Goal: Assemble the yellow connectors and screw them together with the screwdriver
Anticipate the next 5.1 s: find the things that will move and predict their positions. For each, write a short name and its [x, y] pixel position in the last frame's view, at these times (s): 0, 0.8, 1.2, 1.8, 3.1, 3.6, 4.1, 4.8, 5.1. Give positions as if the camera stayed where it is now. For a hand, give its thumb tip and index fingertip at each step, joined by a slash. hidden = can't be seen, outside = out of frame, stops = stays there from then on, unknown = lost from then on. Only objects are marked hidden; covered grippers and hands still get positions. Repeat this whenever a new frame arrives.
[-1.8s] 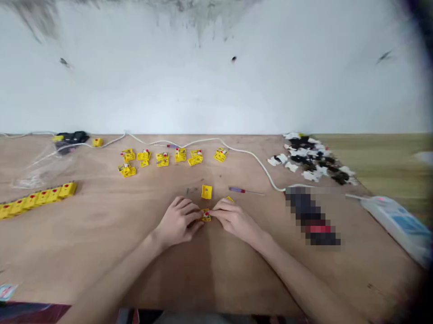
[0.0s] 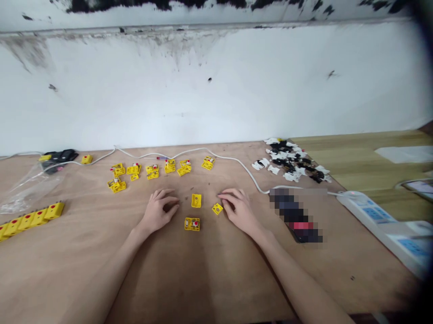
screwdriver with purple and red handle: [223, 196] [223, 196] [223, 196] [221, 195] [218, 186] [177, 203] [173, 206] [173, 206] [170, 211]
left hand: [177, 205]/[179, 202] [192, 224]/[196, 224] [180, 208]/[184, 206] [181, 199]/[184, 199] [182, 222]/[184, 218] stops
right hand: [225, 200]/[218, 198] [202, 227]/[194, 227] [218, 205]/[213, 206] [221, 198]/[219, 199] [220, 190]/[218, 179] [186, 207]/[183, 199] [182, 211]/[179, 204] [184, 205]/[173, 203] [179, 214]/[169, 210]

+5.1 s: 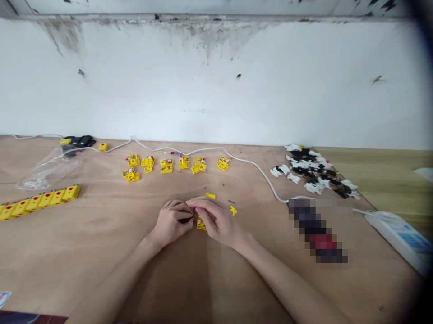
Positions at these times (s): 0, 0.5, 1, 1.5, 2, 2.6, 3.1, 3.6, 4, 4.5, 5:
screwdriver with purple and red handle: [196, 210] [201, 206] [239, 192] [215, 206] [211, 223] [211, 225] [211, 225] [211, 225] [223, 199] [216, 208] [216, 208]
left hand: [192, 219]/[196, 221] [193, 219]/[197, 222] [196, 223]/[201, 221] [200, 226]/[204, 227] [203, 227]/[205, 229] [204, 228]/[206, 228] [205, 229]/[208, 230] [204, 231]/[206, 226] [203, 235]/[208, 233] stops
right hand: [196, 214]/[186, 208] [209, 205]/[195, 203] [242, 189]/[230, 184] [223, 210]/[206, 207] [214, 233]/[212, 230] [212, 229]/[214, 232] [212, 228]/[213, 229] [213, 233]/[210, 229] [212, 203]/[212, 194] [205, 211]/[206, 206] [208, 212]/[205, 208]

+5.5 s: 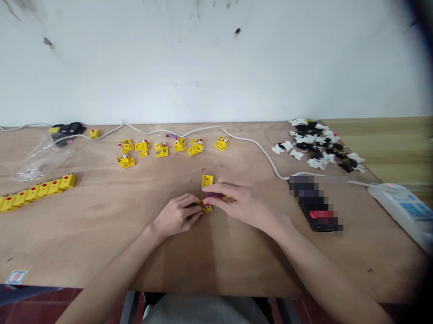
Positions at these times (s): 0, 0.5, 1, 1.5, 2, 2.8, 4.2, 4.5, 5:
yellow connector body with red button: [206, 206] [206, 206] [205, 210] [206, 206] [202, 204] [201, 198] stops
screwdriver with purple and red handle: [212, 194] [210, 202] [227, 187] [243, 173] [243, 185] [243, 190] [222, 207] [221, 208] [217, 210]
left hand: [201, 213]/[207, 212] [201, 213]/[207, 213] [201, 212]/[206, 212] [201, 213]/[206, 214] [199, 210]/[205, 198] [197, 203]/[199, 193] [198, 205]/[200, 195] [198, 205]/[199, 195] [201, 209]/[209, 202]
right hand: [208, 198]/[199, 190] [215, 202]/[200, 192] [213, 207]/[193, 210] [240, 174]/[228, 166] [234, 184]/[232, 184] [238, 192]/[235, 193] [215, 204]/[207, 205] stops

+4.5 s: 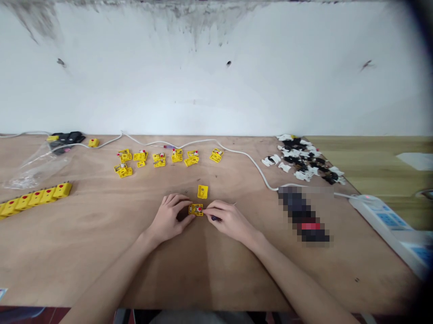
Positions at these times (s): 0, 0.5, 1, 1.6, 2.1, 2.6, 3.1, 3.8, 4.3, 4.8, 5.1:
screwdriver with purple and red handle: [215, 218] [212, 220] [210, 220] [213, 217] [214, 217] [213, 221] [211, 223] [230, 195] [232, 191] stops
left hand: [193, 215]/[195, 205] [196, 219]/[204, 212] [196, 220]/[205, 215] [197, 221]/[205, 216] [196, 218]/[205, 216] [195, 219]/[205, 216] [196, 218]/[205, 217] [198, 220]/[199, 210] [200, 225]/[198, 213] stops
right hand: [209, 214]/[201, 214] [211, 217]/[200, 216] [211, 217]/[202, 217] [211, 215]/[203, 213] [211, 215]/[202, 215] [213, 218]/[202, 217] [213, 218]/[202, 216] [223, 192]/[220, 193] [222, 206]/[219, 202] [222, 212]/[216, 210] [224, 208]/[212, 200]

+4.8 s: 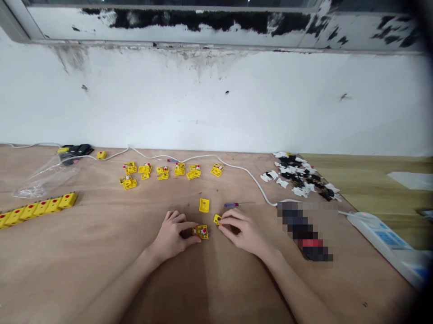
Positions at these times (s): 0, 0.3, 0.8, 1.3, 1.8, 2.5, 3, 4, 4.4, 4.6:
small yellow connector cover with hole: [217, 220] [219, 220] [213, 222] [202, 230] [203, 229] [202, 231] [200, 227] stops
screwdriver with purple and red handle: [233, 205] [233, 205] [233, 205] [233, 205] [233, 205] [227, 193] [199, 188] [201, 190] [199, 193] [197, 199]
left hand: [202, 240]/[200, 227] [202, 240]/[200, 227] [202, 240]/[200, 226] [201, 239]/[204, 225] [201, 238]/[205, 228] [204, 239]/[205, 227] [201, 236]/[203, 226] [186, 212]/[188, 212] [187, 214]/[188, 216] [189, 216]/[189, 218]
right hand: [223, 226]/[217, 224] [226, 222]/[213, 214] [215, 228]/[211, 218] [205, 235]/[199, 221] [205, 238]/[198, 220] [226, 196]/[222, 189] [198, 193]/[201, 187] [201, 192]/[205, 185] [197, 197]/[201, 190] [196, 203]/[197, 196]

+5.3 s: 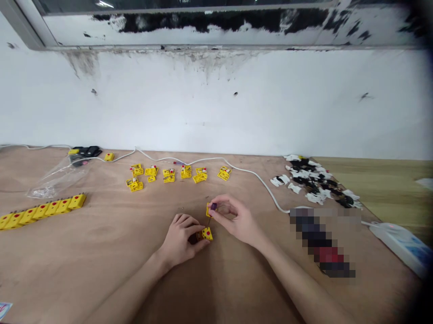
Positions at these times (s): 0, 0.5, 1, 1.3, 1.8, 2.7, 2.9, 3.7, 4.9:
screwdriver with purple and red handle: [213, 208] [213, 211] [209, 216] [208, 216] [214, 216] [198, 217] [181, 212] [196, 189] [222, 215]
right hand: [212, 213]/[212, 204] [213, 214]/[206, 206] [208, 218]/[200, 210] [208, 219]/[203, 212] [213, 218]/[204, 212] [209, 222]/[201, 219] [204, 219]/[195, 208] [197, 192]/[192, 180] [220, 222]/[218, 207]

